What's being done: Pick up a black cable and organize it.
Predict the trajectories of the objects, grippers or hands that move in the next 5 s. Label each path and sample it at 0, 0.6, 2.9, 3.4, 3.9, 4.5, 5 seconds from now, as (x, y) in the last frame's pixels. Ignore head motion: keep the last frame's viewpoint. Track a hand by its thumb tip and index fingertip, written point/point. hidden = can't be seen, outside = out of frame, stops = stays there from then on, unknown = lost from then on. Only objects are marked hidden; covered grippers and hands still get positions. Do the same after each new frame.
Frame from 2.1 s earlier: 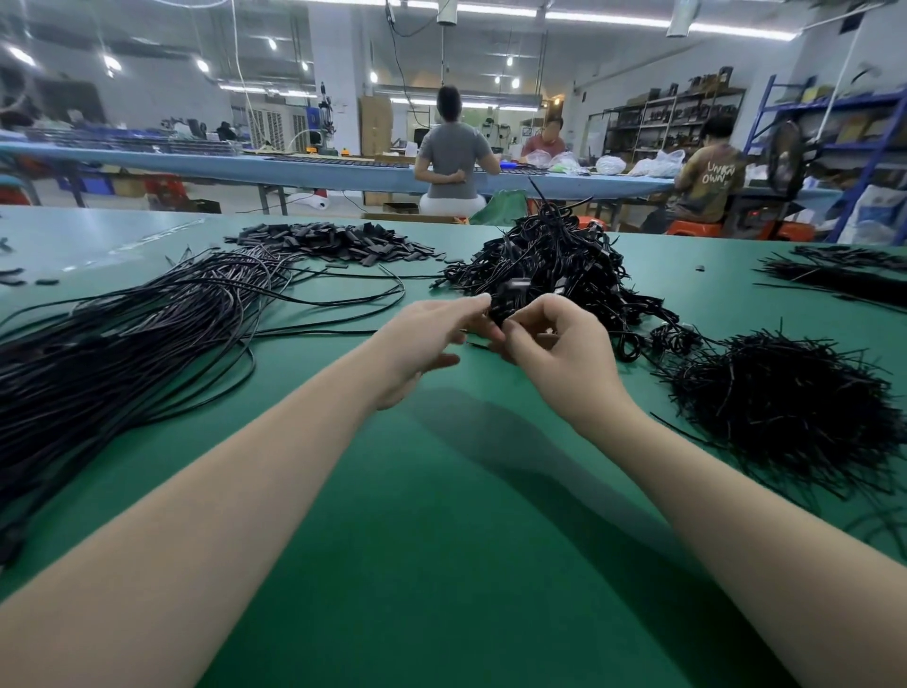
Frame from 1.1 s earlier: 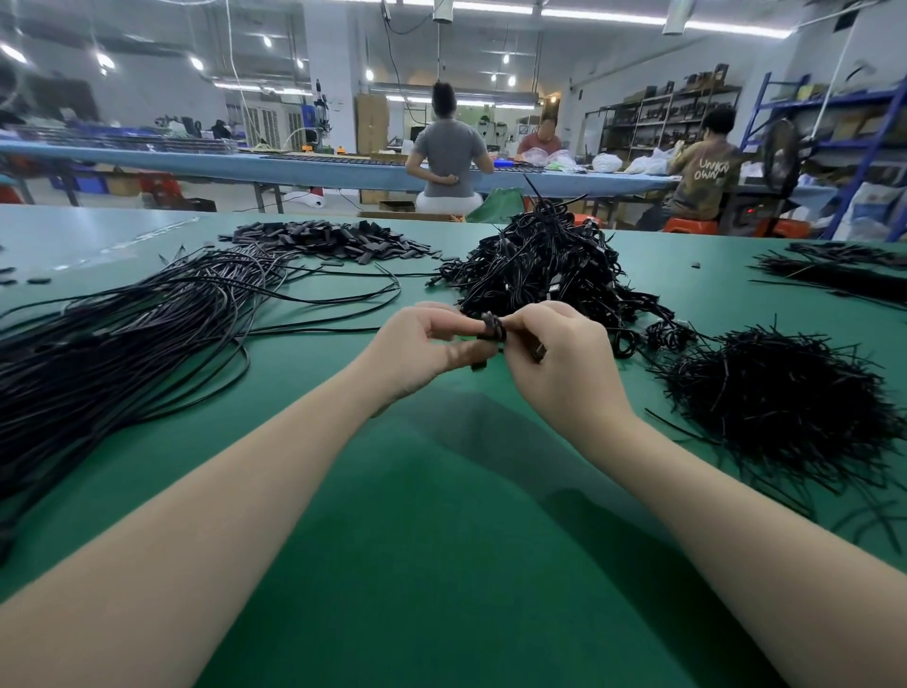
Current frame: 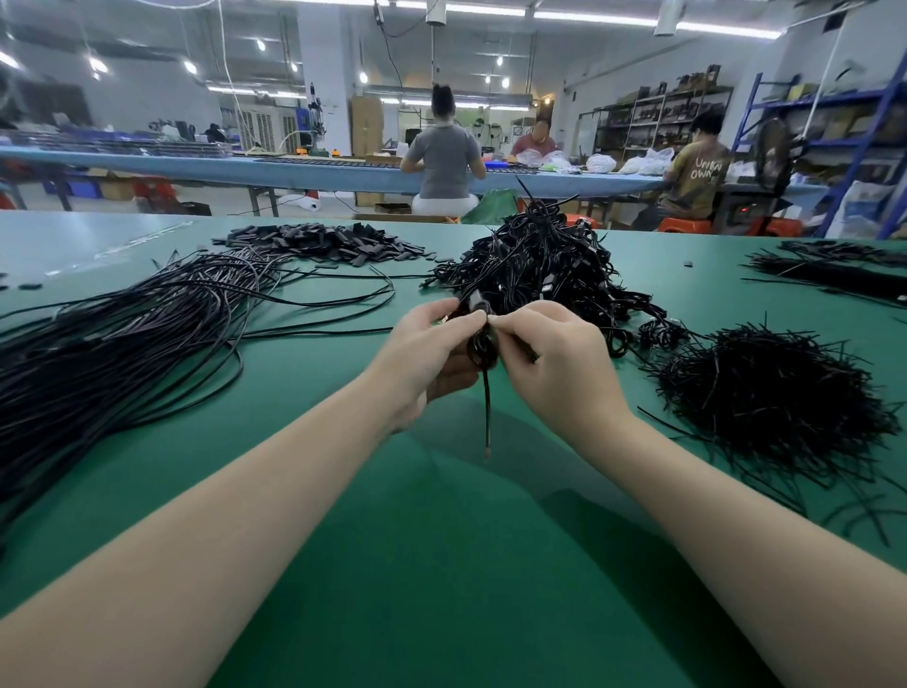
black USB cable: (483, 348) (479, 344) (531, 348) stops
black USB cable: hidden hidden hidden hidden (494, 277) (512, 379) (452, 235)
left hand: (484, 311)/(476, 306) (477, 356)/(498, 330) unknown
right hand: (504, 325)/(499, 325) (506, 333)/(499, 330) (469, 380)/(457, 377) (470, 381)/(458, 376) (511, 191)/(440, 233) (476, 246)/(469, 282) (501, 168)/(488, 229)

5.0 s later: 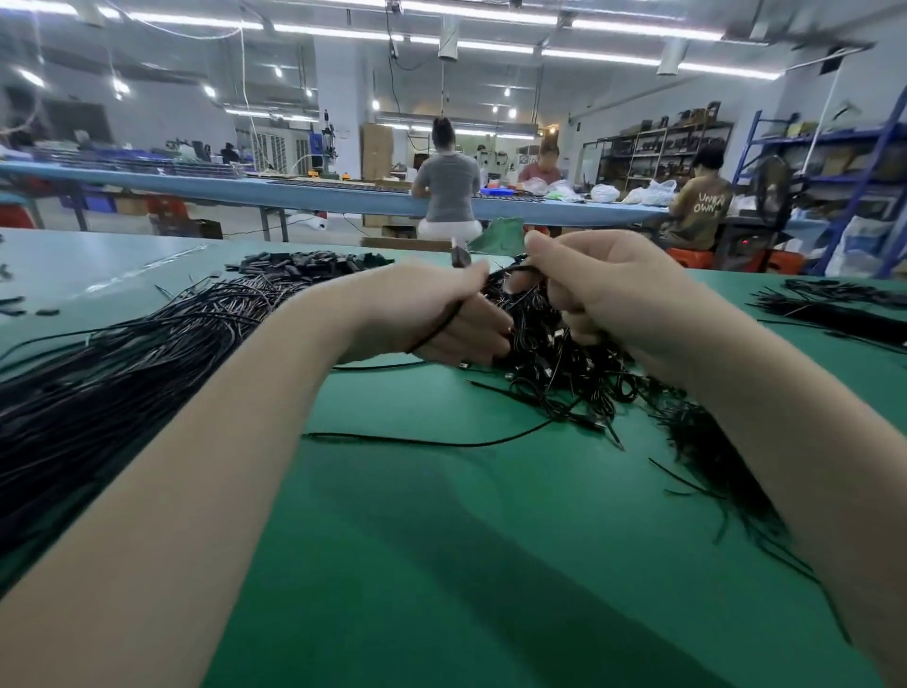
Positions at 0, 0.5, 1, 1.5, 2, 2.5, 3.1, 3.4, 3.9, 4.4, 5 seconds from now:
black USB cable: (475, 295) (463, 329) (441, 331) (461, 358) (482, 400) (483, 403) (502, 386) (521, 388) (514, 418) (506, 407) (490, 392)
left hand: (490, 257)/(518, 335) (503, 275)/(526, 342) (487, 284)/(505, 351) (465, 283)/(463, 289) (486, 352)/(494, 382) (476, 355)/(494, 381) (499, 347)/(506, 384) (416, 324)/(437, 322) (503, 425)/(506, 395) (485, 408)/(471, 416) (425, 410)/(450, 400)
right hand: (525, 236)/(511, 293) (515, 247)/(516, 298) (534, 279)/(537, 321) (499, 375)/(475, 389) (497, 397)/(483, 401) (461, 413)/(480, 424) (508, 404)/(520, 424) (525, 397)/(538, 432) (510, 421)/(530, 437) (557, 412)/(575, 381) (410, 435)/(393, 388)

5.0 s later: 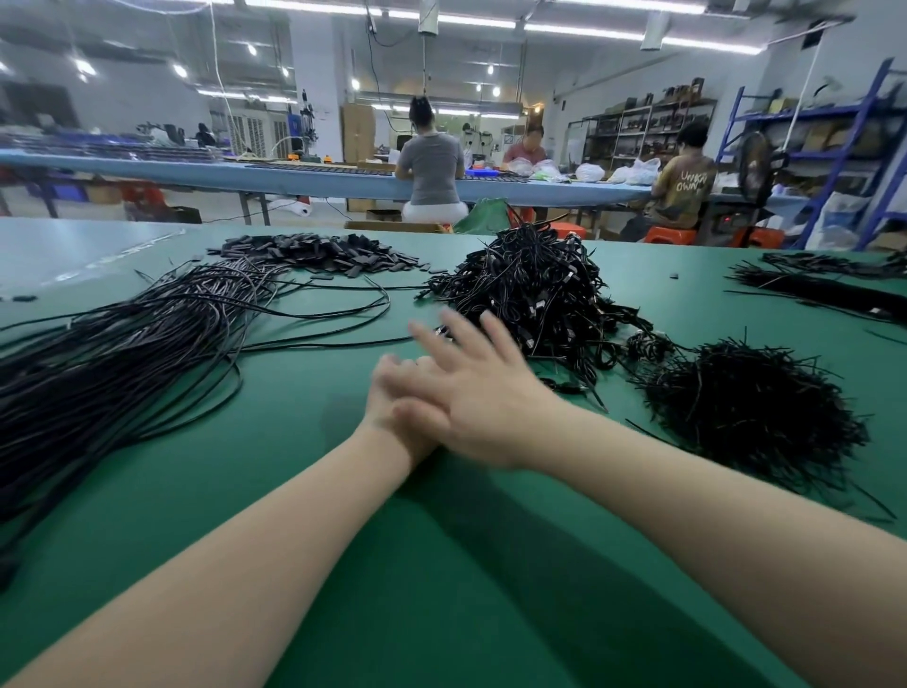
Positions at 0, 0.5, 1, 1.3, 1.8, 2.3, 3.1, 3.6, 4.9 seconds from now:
black USB cable: (473, 360) (459, 348) (440, 331) (462, 342) (469, 367) (511, 384) (471, 350) (466, 345) (454, 350)
black twist tie: (648, 433) (633, 425) (529, 334) (467, 346) (464, 364) (493, 369) (472, 357) (472, 353) (466, 352)
left hand: (410, 380)/(435, 371) (448, 356)/(429, 385) (431, 345)/(434, 373) (464, 356)/(453, 382) (475, 378)/(461, 381) (486, 391)/(467, 389) (463, 343)/(467, 373) (459, 334)/(461, 375) (471, 337)/(459, 341)
right hand: (394, 398)/(376, 355) (619, 435)/(649, 426) (530, 338)/(526, 329) (476, 349)/(469, 344) (475, 361)/(468, 358) (495, 362)/(508, 363) (469, 358)/(475, 370) (474, 366)/(484, 369) (482, 358)/(484, 358)

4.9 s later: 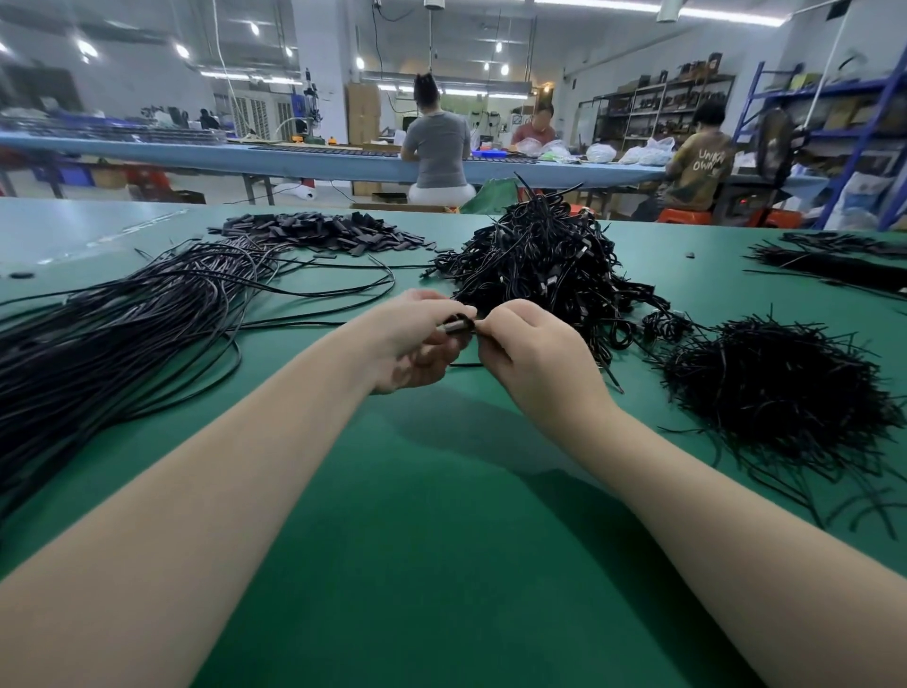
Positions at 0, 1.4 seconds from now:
black USB cable: (461, 325) (481, 318)
black twist tie: (473, 325) (496, 311)
left hand: (479, 312)/(466, 316) (485, 329)/(503, 297)
right hand: (490, 333)/(493, 334) (507, 323)/(503, 320)

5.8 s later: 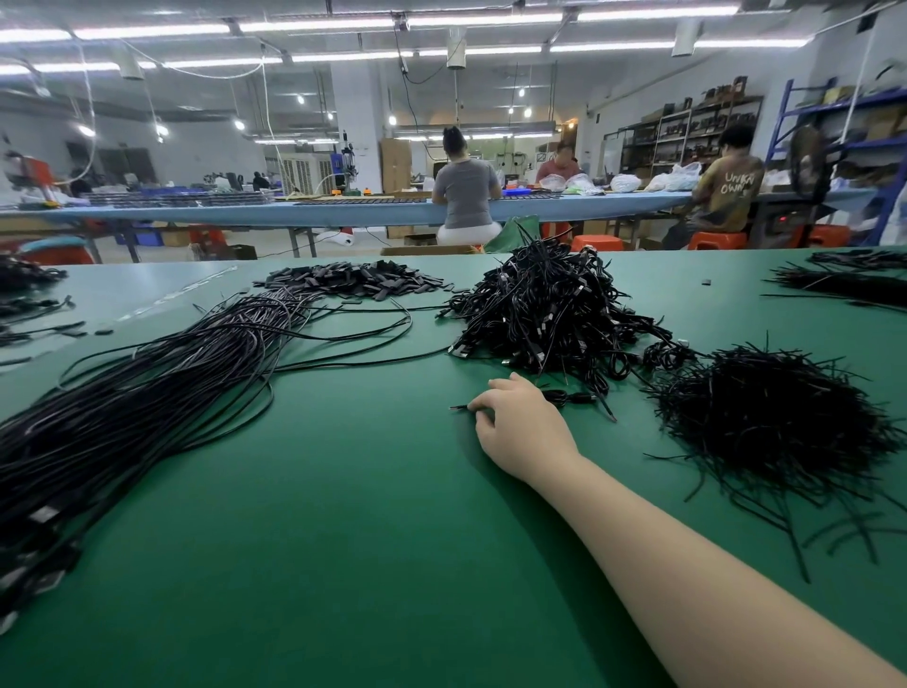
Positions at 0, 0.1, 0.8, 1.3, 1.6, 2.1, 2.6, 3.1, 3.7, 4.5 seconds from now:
black USB cable: hidden hidden (524, 136) (448, 391) (456, 394) (465, 338) (455, 337) (443, 335) (429, 318) (470, 346)
left hand: outside outside (518, 89)/(538, 88) (502, 326)/(504, 315) (483, 285)/(510, 326) (458, 253)/(496, 286) (473, 328)/(488, 379) (462, 257)/(473, 292) (447, 248)/(466, 285) (479, 288)/(484, 307)
right hand: (484, 406)/(469, 403) (484, 407)/(469, 404) (489, 394)/(473, 390) (521, 367)/(514, 352) (478, 352)/(460, 357) (467, 338)/(454, 368) (512, 284)/(498, 326) (467, 346)/(512, 383) (467, 360)/(510, 391) (489, 340)/(466, 356)

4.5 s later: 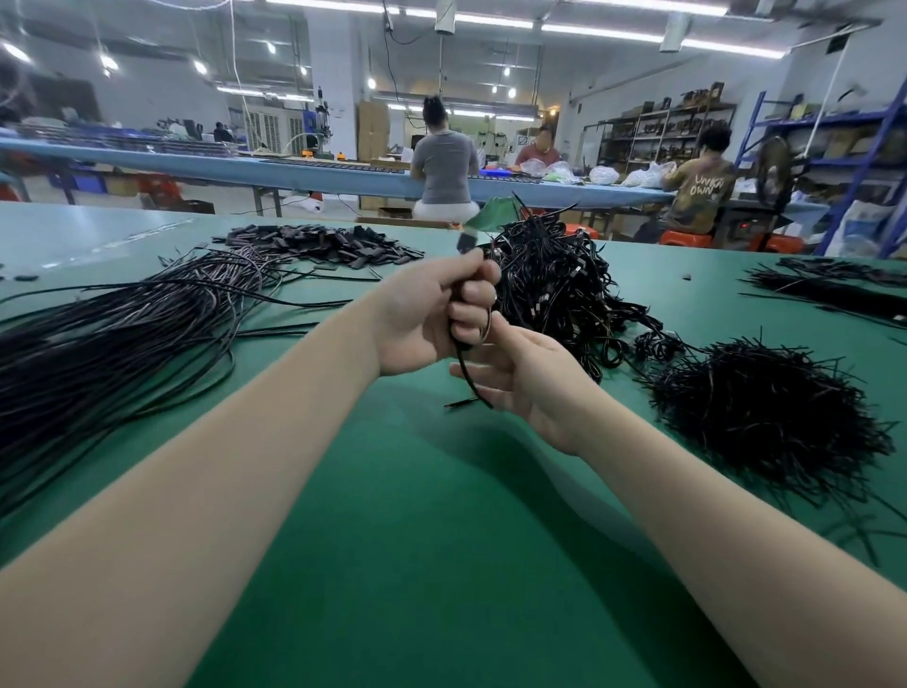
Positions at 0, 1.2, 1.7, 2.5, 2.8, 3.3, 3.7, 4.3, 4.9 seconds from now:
black USB cable: (469, 319) (495, 327) (509, 335) (449, 319) (451, 324) (444, 321) (455, 323) (457, 346) (549, 397)
black twist tie: (666, 450) (666, 450) (666, 450) (666, 450) (665, 453) (645, 425) (484, 347) (457, 359) (538, 371)
left hand: (483, 254)/(490, 275) (509, 309)/(522, 347) (470, 340)/(501, 315) (441, 329)/(424, 358) (444, 338)/(428, 370) (442, 335)/(430, 368) (460, 340)/(448, 366) (449, 368)/(448, 356) (502, 384)/(499, 389)
right hand: (487, 314)/(461, 330) (493, 350)/(488, 366) (500, 357)/(514, 375) (599, 373)/(618, 352) (659, 465)/(669, 448) (626, 427)/(639, 427) (488, 332)/(485, 319) (463, 362)/(458, 358) (532, 357)/(548, 372)

